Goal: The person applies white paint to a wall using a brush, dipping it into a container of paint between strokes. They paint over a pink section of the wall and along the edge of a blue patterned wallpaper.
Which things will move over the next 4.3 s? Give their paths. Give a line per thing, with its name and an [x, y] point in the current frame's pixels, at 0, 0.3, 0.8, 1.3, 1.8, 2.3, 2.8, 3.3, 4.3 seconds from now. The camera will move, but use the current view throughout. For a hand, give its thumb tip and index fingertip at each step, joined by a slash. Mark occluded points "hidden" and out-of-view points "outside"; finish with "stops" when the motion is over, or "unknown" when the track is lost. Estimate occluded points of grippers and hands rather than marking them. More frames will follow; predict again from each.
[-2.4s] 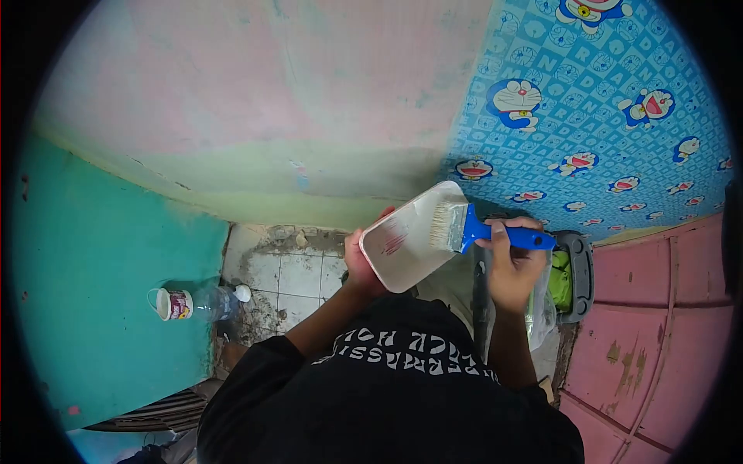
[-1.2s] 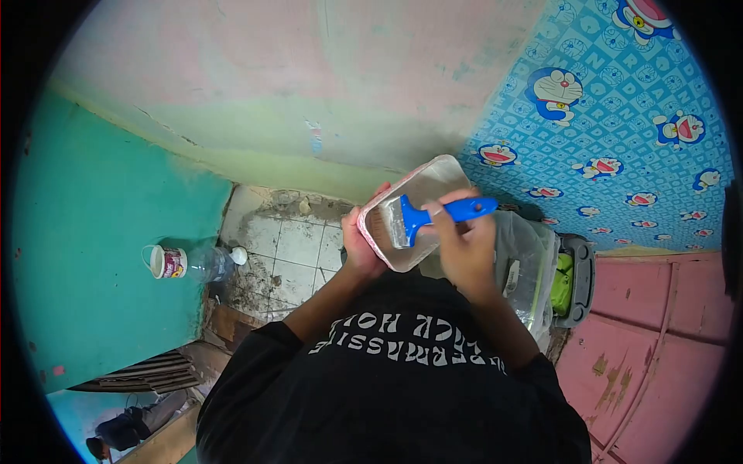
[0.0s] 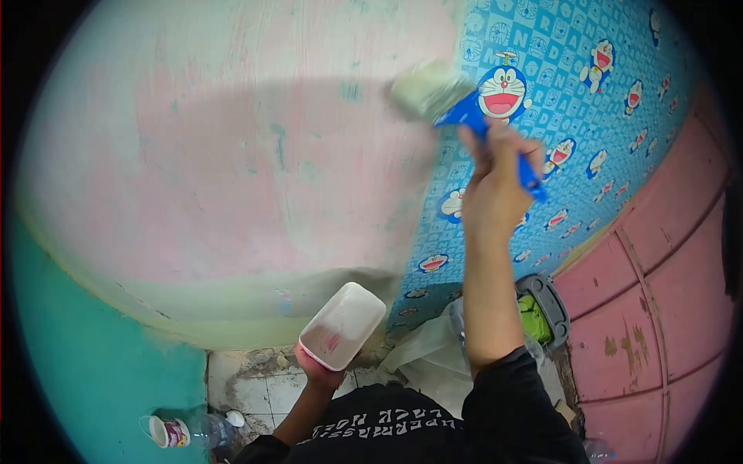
blue-handled paintbrush: [468, 114] [409, 264] [472, 75] [438, 175] [433, 197] [484, 30] [433, 204] [452, 154] [406, 289]
rectangular plastic paint container: [342, 327] [331, 327] [323, 343] [321, 345] [316, 344] [312, 347] stops
left hand: [301, 336]/[329, 317] [291, 335]/[319, 318] [282, 346]/[313, 334] [278, 348]/[306, 335] [276, 347]/[305, 334] [272, 352]/[298, 336] stops
right hand: [496, 141]/[502, 151] [424, 265]/[428, 274] [493, 88]/[505, 105] [455, 186]/[461, 204] [447, 208]/[456, 224] [507, 41]/[524, 58] [445, 216]/[451, 230] [469, 173]/[477, 187] [412, 290]/[417, 296]

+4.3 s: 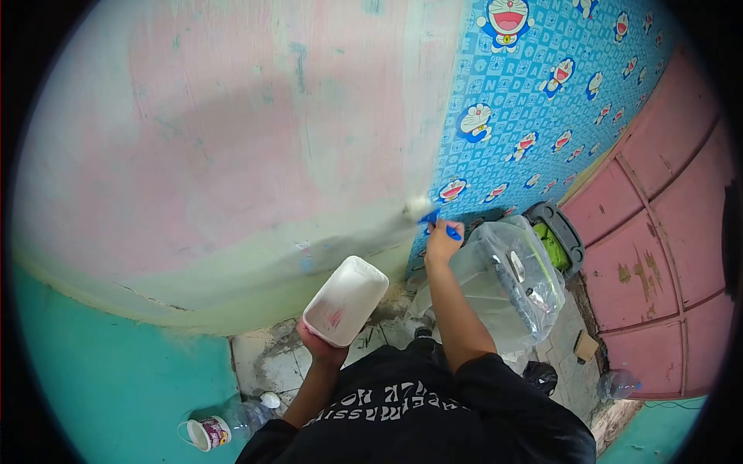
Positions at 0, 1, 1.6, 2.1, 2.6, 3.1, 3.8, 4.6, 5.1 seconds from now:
blue-handled paintbrush: [432, 218] [450, 161] [431, 214] outside [458, 18] [438, 110] [418, 225] [425, 244] [451, 154]
rectangular plastic paint container: [346, 302] [342, 302] [342, 303] [341, 297] [335, 298] [344, 306] [338, 319] [341, 313] [358, 306]
left hand: [302, 313]/[329, 292] [298, 314]/[324, 293] [297, 315]/[326, 295] [298, 311]/[325, 289] [296, 314]/[316, 290] [302, 321]/[326, 298] [298, 337]/[320, 314] [301, 334]/[326, 308] [322, 330]/[341, 301]
right hand: [439, 217]/[444, 223] [465, 165]/[469, 174] [438, 212]/[442, 218] outside [479, 32]/[491, 45] [453, 109]/[464, 117] [424, 220]/[430, 226] [427, 240]/[432, 242] [470, 165]/[475, 167]

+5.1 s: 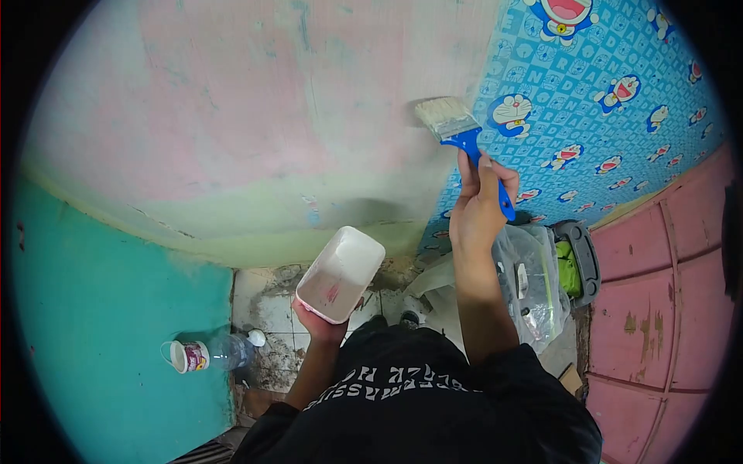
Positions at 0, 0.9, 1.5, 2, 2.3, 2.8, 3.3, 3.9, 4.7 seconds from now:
blue-handled paintbrush: [467, 143] [374, 232] [274, 227] [232, 245] [227, 245] [214, 246] [259, 227] [381, 189] [394, 72]
rectangular plastic paint container: [340, 275] [321, 253] [284, 248] [271, 240] [268, 238] [267, 232] [266, 235] [311, 225] [331, 247]
left hand: [298, 289]/[326, 265] [274, 256]/[305, 238] [247, 237]/[275, 223] [232, 236]/[261, 221] [229, 234]/[258, 219] [227, 228]/[257, 212] [229, 227]/[259, 214] [261, 214]/[310, 206] [284, 245]/[325, 231]
right hand: [485, 161]/[492, 165] [397, 232]/[403, 232] [278, 224]/[285, 228] [231, 244]/[237, 241] [226, 245]/[230, 237] [216, 248]/[220, 241] [268, 213]/[275, 213] [414, 193]/[417, 197] [411, 133]/[402, 119]

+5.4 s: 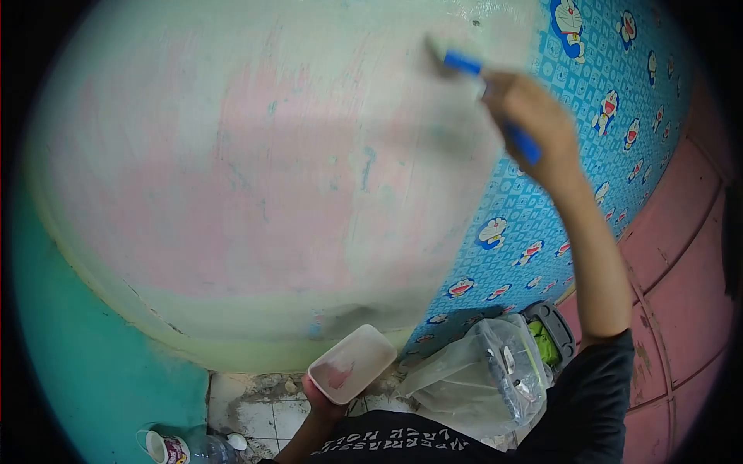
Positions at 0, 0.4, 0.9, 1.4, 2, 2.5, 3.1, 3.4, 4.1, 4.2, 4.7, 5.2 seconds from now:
blue-handled paintbrush: [474, 72] [410, 259] [477, 48] [478, 125] [407, 298] [442, 219] [437, 247] [417, 280] [417, 267] [402, 305] [472, 99] [390, 284]
rectangular plastic paint container: [352, 364] [364, 374] [363, 372] [358, 373] [352, 373] [348, 376] [345, 371] [347, 371] [336, 375] [335, 373] [310, 366] [307, 361]
left hand: [309, 366]/[342, 353] [319, 373]/[352, 362] [320, 373]/[352, 359] [316, 374]/[348, 361] [312, 376]/[342, 363] [306, 381]/[334, 367] [303, 377]/[329, 362] [305, 376]/[331, 361] [294, 381]/[320, 366] [293, 380]/[319, 365] [270, 369]/[299, 355] [266, 362]/[296, 351]
right hand: [495, 114]/[486, 97] [437, 282]/[420, 273] [493, 72]/[487, 57] [498, 148]/[496, 131] [419, 322]/[410, 314] [453, 251]/[444, 241] [454, 272]/[441, 263] [428, 307]/[419, 299] [424, 300]/[417, 291] [410, 328]/[405, 323] [493, 127]/[486, 119] [407, 313]/[397, 304]

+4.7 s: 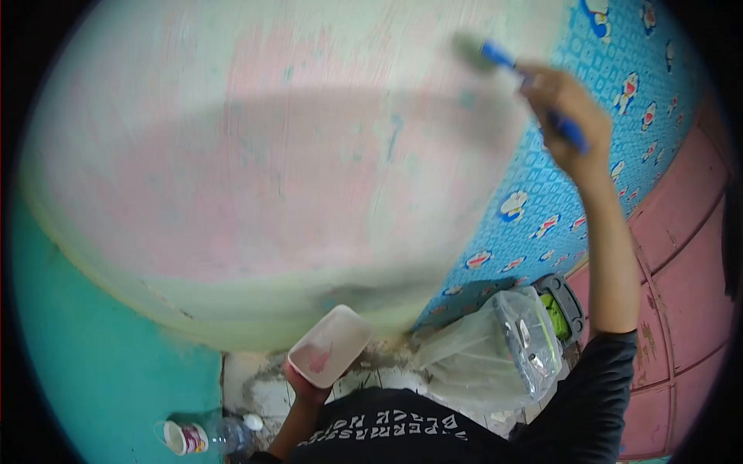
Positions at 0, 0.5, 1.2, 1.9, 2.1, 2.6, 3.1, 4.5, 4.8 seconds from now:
blue-handled paintbrush: [512, 68] [413, 259] [473, 43] [500, 96] [552, 14] [440, 280] [596, 50] [416, 315] [336, 335]
rectangular plastic paint container: [330, 346] [326, 341] [315, 348] [327, 352] [341, 349] [372, 365] [382, 357] [336, 346] [304, 350]
left hand: [288, 352]/[317, 335] [284, 345]/[314, 331] [275, 351]/[305, 337] [285, 358]/[315, 343] [300, 357]/[329, 339] [330, 377]/[358, 357] [345, 372]/[365, 350] [294, 355]/[319, 337] [261, 351]/[288, 334]
right hand: [533, 100]/[528, 91] [431, 289]/[421, 280] [492, 80]/[485, 68] [531, 125]/[515, 114] [564, 38]/[561, 25] [450, 300]/[441, 294] [600, 62]/[600, 52] [438, 304]/[443, 296] [355, 328]/[363, 318]

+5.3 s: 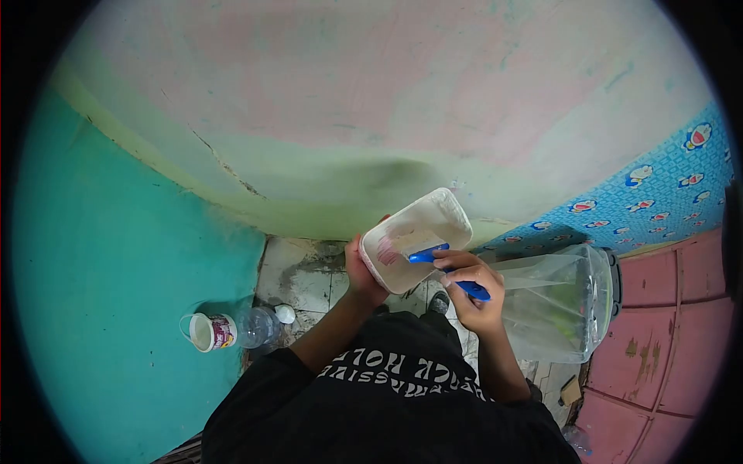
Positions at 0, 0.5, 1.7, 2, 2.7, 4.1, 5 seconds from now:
blue-handled paintbrush: [437, 256] [394, 246] [411, 245] [425, 243] [545, 234] hidden [697, 125]
rectangular plastic paint container: [414, 240] [403, 239] [391, 235] [393, 236] [458, 239] [502, 256] [482, 270]
left hand: [361, 233]/[395, 219] [346, 228]/[382, 213] [331, 232]/[367, 209] [335, 231]/[370, 211] [410, 231]/[449, 223] [466, 263]/[489, 244] [447, 283]/[468, 260]
right hand: [446, 279]/[449, 275] [401, 262]/[408, 252] [417, 239]/[439, 235] [437, 231]/[443, 233] [563, 242]/[567, 242] unknown

